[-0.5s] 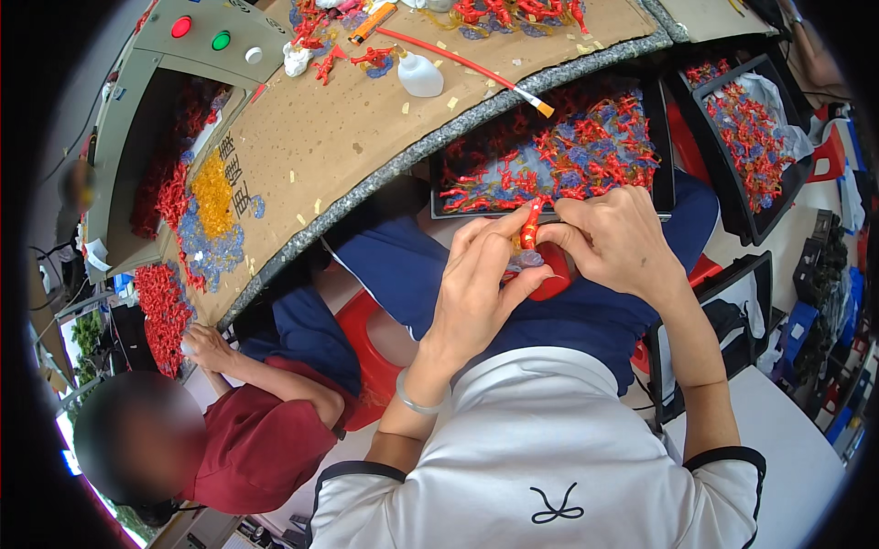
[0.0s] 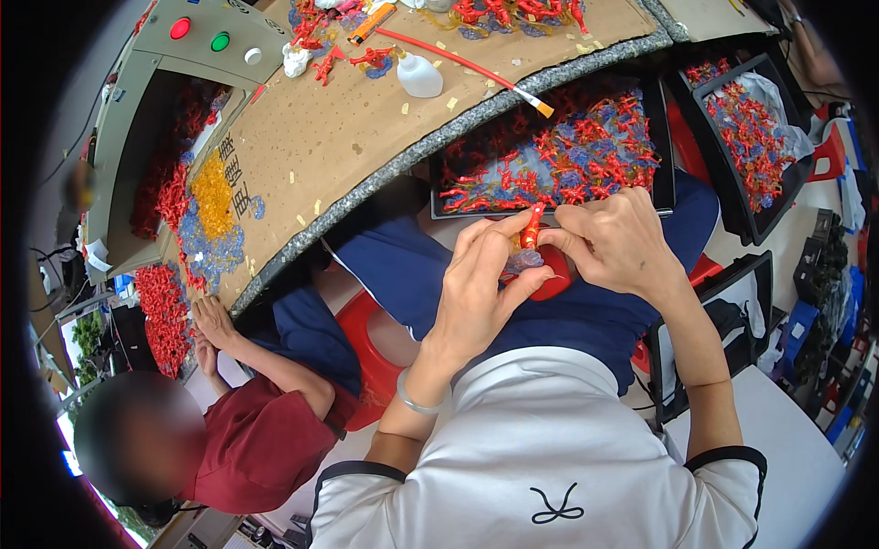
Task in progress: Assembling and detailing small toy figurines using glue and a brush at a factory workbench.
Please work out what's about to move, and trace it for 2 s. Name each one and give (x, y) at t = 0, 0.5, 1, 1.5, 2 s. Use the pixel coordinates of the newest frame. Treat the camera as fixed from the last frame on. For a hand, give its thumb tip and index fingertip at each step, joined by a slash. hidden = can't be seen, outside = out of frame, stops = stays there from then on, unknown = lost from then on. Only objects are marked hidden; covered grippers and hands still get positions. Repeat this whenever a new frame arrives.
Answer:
red toy figurine with blue base: (529, 236) (527, 230) (517, 221) stops
left hand: (554, 278)/(516, 244) (551, 272)/(520, 230) (542, 262)/(512, 230) stops
right hand: (544, 237)/(584, 240) (543, 231)/(579, 233) (567, 235)/(553, 199) unknown

